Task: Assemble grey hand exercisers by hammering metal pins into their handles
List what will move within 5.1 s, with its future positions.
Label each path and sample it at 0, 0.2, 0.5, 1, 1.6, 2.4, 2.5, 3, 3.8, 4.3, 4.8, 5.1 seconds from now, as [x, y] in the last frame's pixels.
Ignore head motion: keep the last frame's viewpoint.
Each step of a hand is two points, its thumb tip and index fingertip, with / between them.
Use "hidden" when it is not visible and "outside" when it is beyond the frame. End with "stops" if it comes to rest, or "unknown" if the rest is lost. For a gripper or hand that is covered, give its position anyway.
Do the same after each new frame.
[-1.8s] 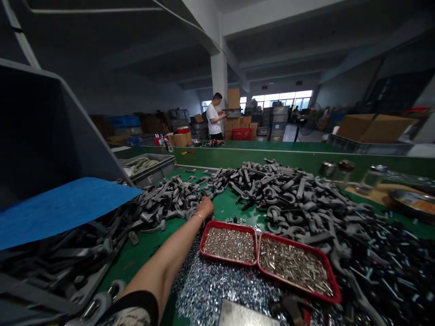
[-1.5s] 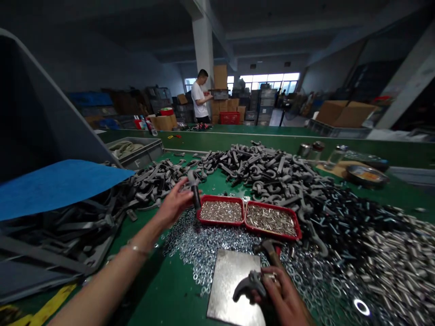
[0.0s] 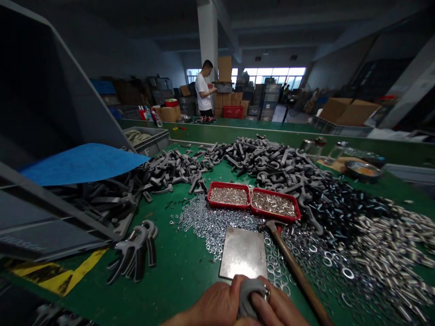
wooden-handled claw hammer: [287, 255] [287, 255] [287, 255] [287, 255] [287, 255] [279, 238] [280, 240] [281, 257] [303, 255] [305, 263] [309, 272] [309, 272]
grey hooked exerciser handle: [249, 292] [255, 280] [247, 240] [239, 246] [244, 241] [247, 242] [249, 241] [251, 246] [253, 255] stops
grey exerciser handle with spring: [258, 306] [263, 296] [244, 263] [243, 262] [244, 261] [243, 263] [244, 262] [251, 267] [240, 255] stops
right hand: [255, 300]/[250, 293] [256, 291]/[250, 281] [274, 212]/[273, 215] [271, 202]/[269, 203] [267, 238]/[266, 244] [278, 245]/[278, 241] [283, 248]/[287, 249] [285, 263]/[281, 261] [302, 249]/[305, 258] [275, 230]/[282, 233] [275, 218]/[275, 219] [240, 198]/[241, 200]

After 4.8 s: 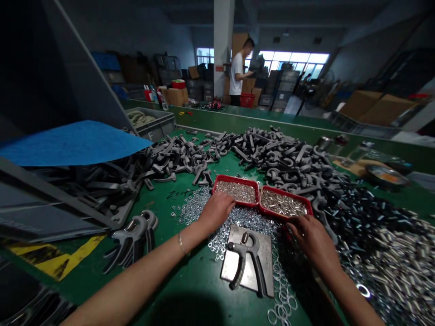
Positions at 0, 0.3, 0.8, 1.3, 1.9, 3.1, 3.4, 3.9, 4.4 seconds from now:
wooden-handled claw hammer: [296, 250] [296, 250] [296, 250] [296, 250] [296, 250] [323, 293] [333, 284] [287, 258] [290, 261]
grey hooked exerciser handle: [256, 256] [256, 256] [256, 256] [253, 252] [252, 248] [258, 260] [259, 260] [260, 260] [256, 257]
left hand: [235, 206]/[235, 206] [227, 187]/[229, 189] [232, 205]/[232, 206] [242, 244]/[242, 246] [248, 249]/[248, 249] [257, 273]/[257, 277] [258, 267]/[256, 273] [239, 244]/[236, 247] [246, 226]/[247, 230]
right hand: [287, 222]/[286, 222] [248, 195]/[249, 197] [254, 195]/[254, 198] [252, 249]/[251, 250] [252, 251]/[250, 251] outside/[330, 305] [351, 319]/[348, 304] [292, 281]/[281, 275] [295, 275]/[286, 272]

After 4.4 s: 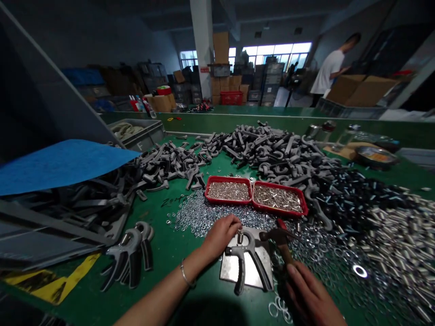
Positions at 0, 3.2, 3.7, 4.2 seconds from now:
wooden-handled claw hammer: [286, 254] [297, 274] stops
grey hooked exerciser handle: hidden hidden [222, 201] [227, 225]
right hand: [290, 268]/[282, 266] [385, 293]/[375, 294] unknown

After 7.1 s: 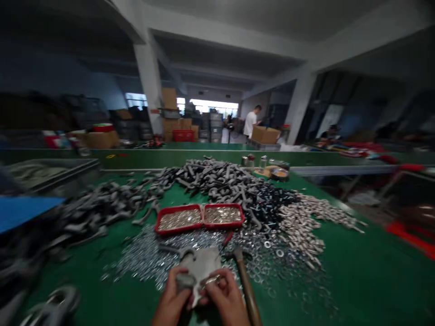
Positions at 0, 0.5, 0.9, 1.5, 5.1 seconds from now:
grey exerciser handle with spring: hidden outside [176, 314] [193, 294] hidden
right hand: [209, 286]/[212, 281] [206, 304]/[206, 300] [236, 324]/[234, 325] [213, 285]/[208, 286] unknown

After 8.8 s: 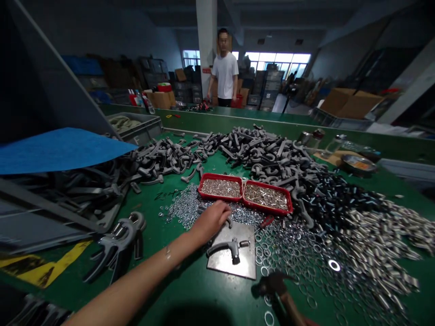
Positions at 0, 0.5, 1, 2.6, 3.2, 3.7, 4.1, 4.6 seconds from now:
grey hooked exerciser handle: [228, 220] [228, 220] [228, 220] [218, 228] [228, 265] [234, 267] [240, 287] [233, 236]
grey exerciser handle with spring: [228, 247] [228, 246] [233, 247] hidden [250, 289] [248, 290] [248, 308] [225, 254]
left hand: [231, 212]/[231, 214] [209, 248]/[213, 248] [236, 238]/[235, 240] [218, 226]/[222, 227] [235, 264]/[242, 275] [239, 272]/[241, 267] unknown

